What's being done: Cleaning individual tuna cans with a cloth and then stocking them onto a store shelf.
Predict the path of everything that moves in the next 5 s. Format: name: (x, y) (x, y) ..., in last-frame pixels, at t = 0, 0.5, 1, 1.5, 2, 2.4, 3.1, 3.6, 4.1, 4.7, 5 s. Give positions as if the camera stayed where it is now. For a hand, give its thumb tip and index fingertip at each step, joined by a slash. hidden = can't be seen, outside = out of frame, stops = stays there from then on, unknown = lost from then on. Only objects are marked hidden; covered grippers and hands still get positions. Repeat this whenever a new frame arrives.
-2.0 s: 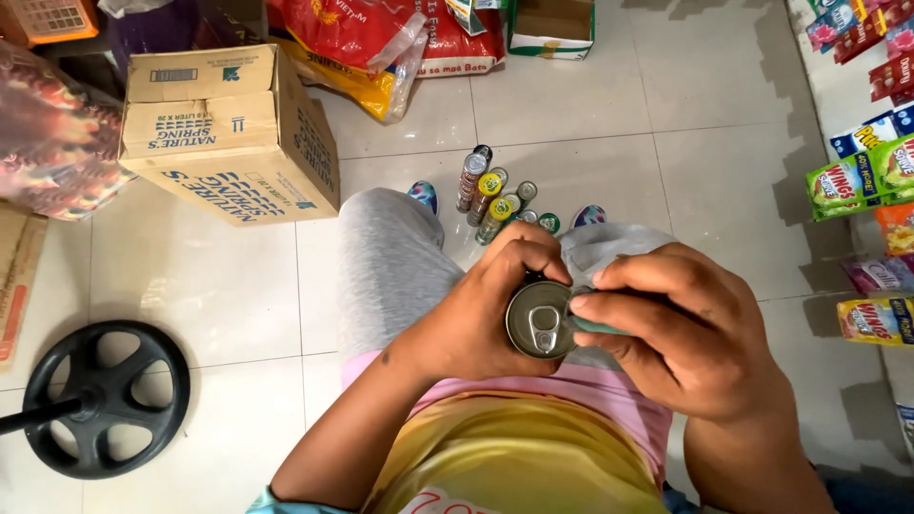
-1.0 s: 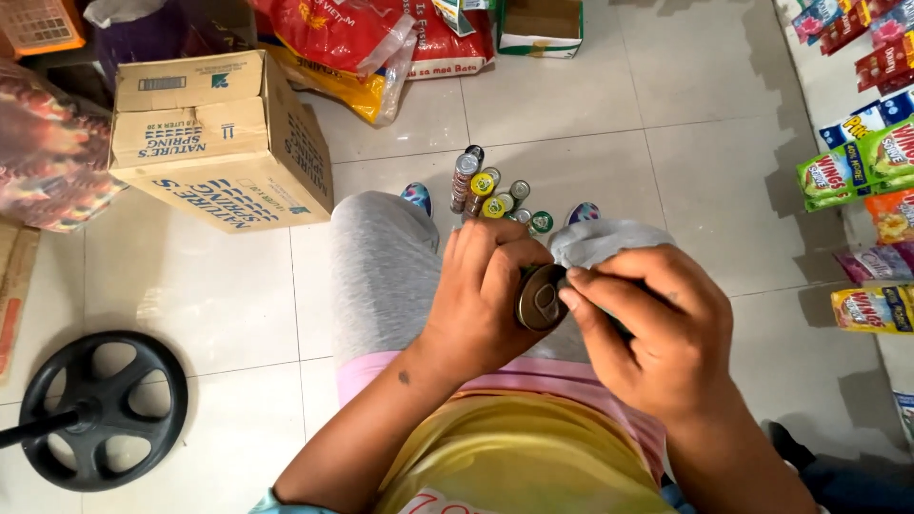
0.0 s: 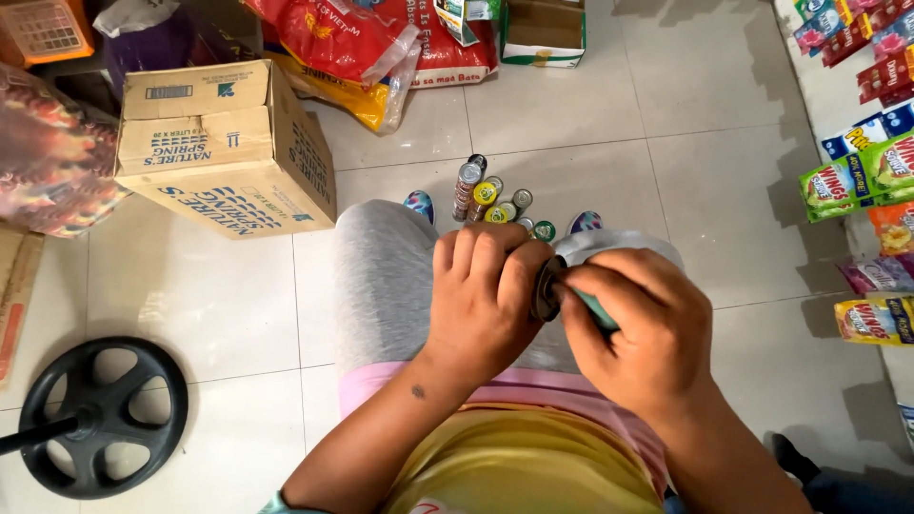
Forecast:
dark-label Fresca tuna can: (543, 287) (543, 286) (535, 284) (541, 291) (554, 301) (557, 301) (557, 291) (551, 288) (541, 259) (555, 276) (556, 278)
dark grey and teal cloth: (596, 310) (593, 310) (677, 301) (661, 314) (668, 321) (675, 328) (627, 299) (605, 287) (655, 303) (681, 306) (664, 308)
left hand: (548, 269)/(542, 246) (557, 271)/(544, 244) (569, 316)/(542, 241) (576, 337)/(551, 250) (573, 341)/(566, 251) (561, 334)/(568, 249) (568, 288)/(584, 225) (556, 294)/(574, 225) (569, 301)/(540, 217) (578, 324)/(551, 236) (580, 319)/(548, 231)
right hand: (567, 290)/(572, 276) (562, 290)/(572, 276) (635, 289)/(650, 271) (617, 311)/(636, 288) (624, 317)/(643, 293) (641, 319)/(662, 303) (592, 265)/(608, 254) (575, 262)/(587, 257) (617, 295)/(639, 291) (644, 293)/(660, 275) (618, 288)/(641, 269)

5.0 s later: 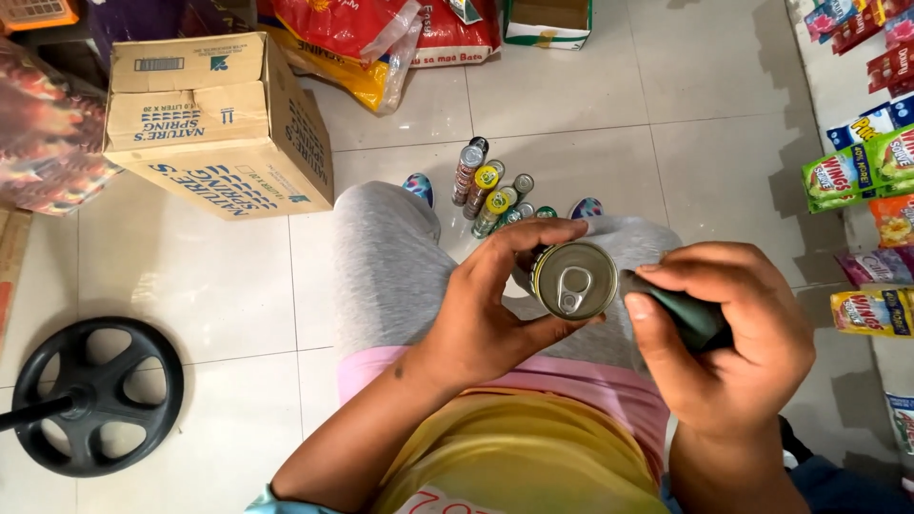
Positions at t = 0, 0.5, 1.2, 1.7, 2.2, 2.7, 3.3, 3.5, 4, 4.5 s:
dark-label Fresca tuna can: (570, 278) (570, 290) (561, 269) (564, 267) (567, 269) (646, 139) outside outside hidden hidden
dark grey and teal cloth: (683, 316) (634, 303) (624, 286) (661, 317) (664, 329) (653, 220) outside outside outside outside
left hand: (592, 321)/(564, 230) (587, 314)/(587, 246) (552, 279)/(562, 237) (585, 306)/(549, 228) (585, 316)/(563, 231) (637, 168)/(626, 110) outside outside outside unknown
right hand: (634, 292)/(660, 273) (599, 271)/(609, 256) (589, 277)/(614, 268) (631, 310)/(645, 307) (611, 333)/(644, 326) (608, 232)/(619, 190) outside outside outside outside

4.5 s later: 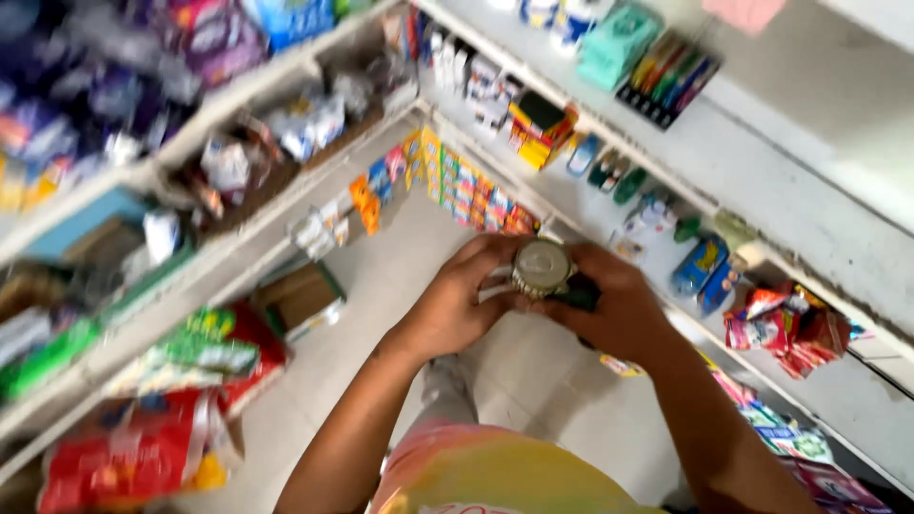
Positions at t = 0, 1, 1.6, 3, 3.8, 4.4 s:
dark-label Fresca tuna can: (541, 270) outside outside outside outside hidden
dark grey and teal cloth: (576, 294) outside outside outside outside (407, 58)
left hand: (518, 301)/(530, 244) outside outside outside outside (391, 50)/(383, 57)
right hand: (541, 310)/(553, 267) outside outside outside outside (438, 19)/(412, 58)

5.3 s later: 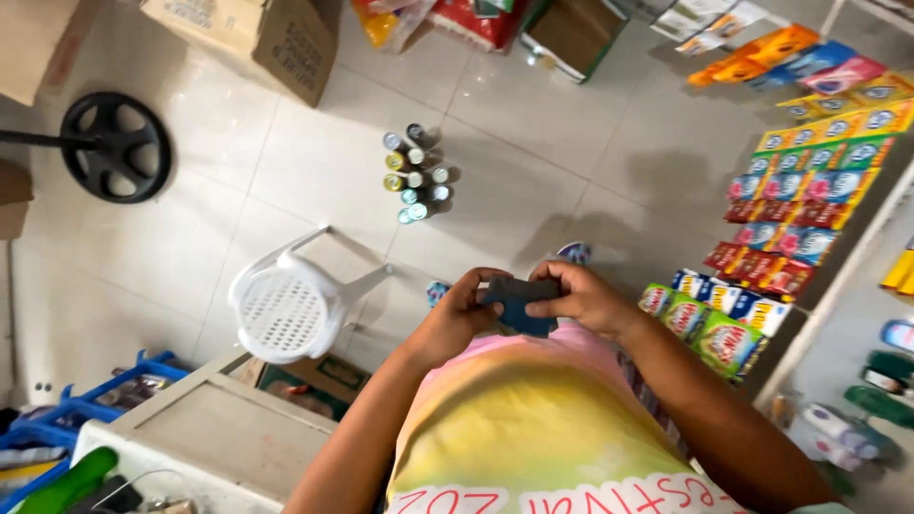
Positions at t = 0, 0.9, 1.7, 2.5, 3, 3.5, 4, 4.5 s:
dark grey and teal cloth: (520, 304) (366, 97) (458, 170) (481, 201) (477, 202) (419, 169) (286, 156) (228, 167)
green-label Fresca tuna can: hidden hidden hidden (442, 167) (425, 161) (394, 149) (292, 151) (251, 147)
left hand: (497, 310)/(509, 279) (348, 98)/(348, 63) (405, 107)/(413, 104) (438, 182)/(442, 182) (447, 176)/(463, 180) (377, 147)/(405, 141) (271, 116)/(302, 122) (216, 122)/(257, 118)
right hand: (533, 312)/(530, 289) (389, 106)/(381, 90) (452, 170)/(465, 174) (473, 202)/(483, 203) (470, 205)/(480, 204) (414, 171)/(430, 165) (275, 155)/(295, 147) (219, 183)/(232, 165)

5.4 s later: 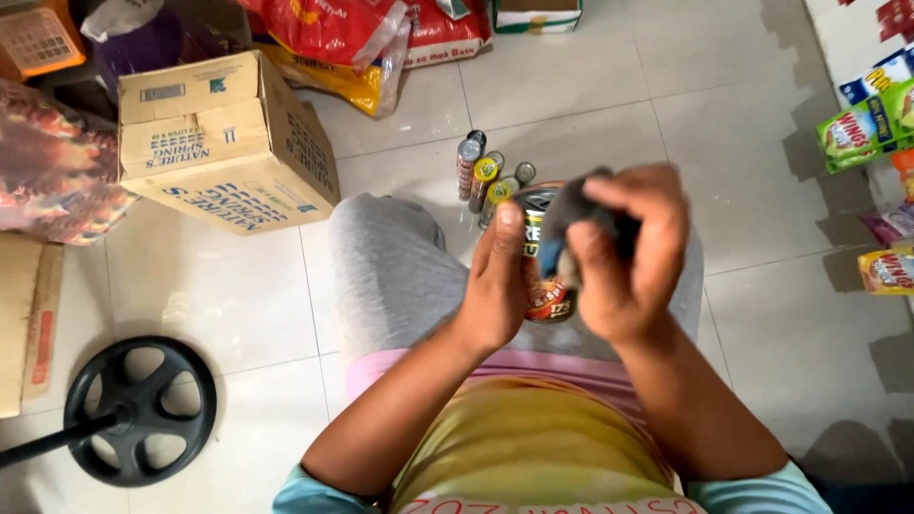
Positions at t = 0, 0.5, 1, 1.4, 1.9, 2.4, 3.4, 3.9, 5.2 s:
dark grey and teal cloth: (580, 228) (568, 254) (551, 284) (544, 293) (574, 250) (588, 253) (585, 266) (549, 287) (552, 280)
green-label Fresca tuna can: (543, 257) (551, 222) (538, 230) (530, 227) (548, 241) (560, 255) (555, 249) (546, 229) (555, 231)
left hand: (498, 206)/(556, 185) (506, 182)/(560, 164) (483, 184)/(549, 181) (482, 175)/(550, 176) (511, 181)/(573, 176) (549, 216)/(585, 192) (525, 199)/(573, 186) (505, 186)/(549, 165) (510, 189)/(555, 171)
right hand: (581, 229)/(606, 190) (569, 255)/(575, 223) (556, 289)/(553, 262) (548, 297)/(549, 267) (592, 248)/(588, 215) (590, 245)/(598, 210) (581, 270)/(585, 239) (545, 302)/(552, 275) (544, 299)/(564, 268)

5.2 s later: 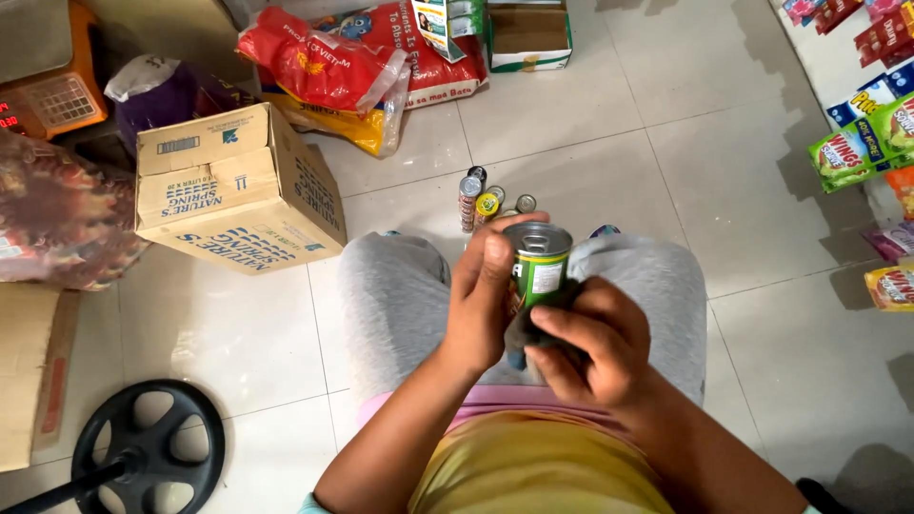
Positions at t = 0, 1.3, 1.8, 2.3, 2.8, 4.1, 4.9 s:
dark grey and teal cloth: (534, 326) (535, 333) (553, 337) (561, 298) (547, 301) (554, 331) (574, 289)
green-label Fresca tuna can: (537, 277) (528, 277) (531, 278) (541, 293) (538, 273) (538, 276) (544, 294)
left hand: (488, 242)/(532, 220) (470, 243)/(529, 211) (501, 251)/(545, 216) (500, 248)/(543, 221) (492, 237)/(544, 211) (498, 241)/(542, 215) (504, 260)/(544, 224)
right hand: (528, 344)/(544, 315) (535, 346)/(545, 314) (559, 337)/(567, 305) (571, 290)/(586, 262) (544, 316)/(559, 282) (522, 347)/(555, 304) (571, 285)/(590, 254)

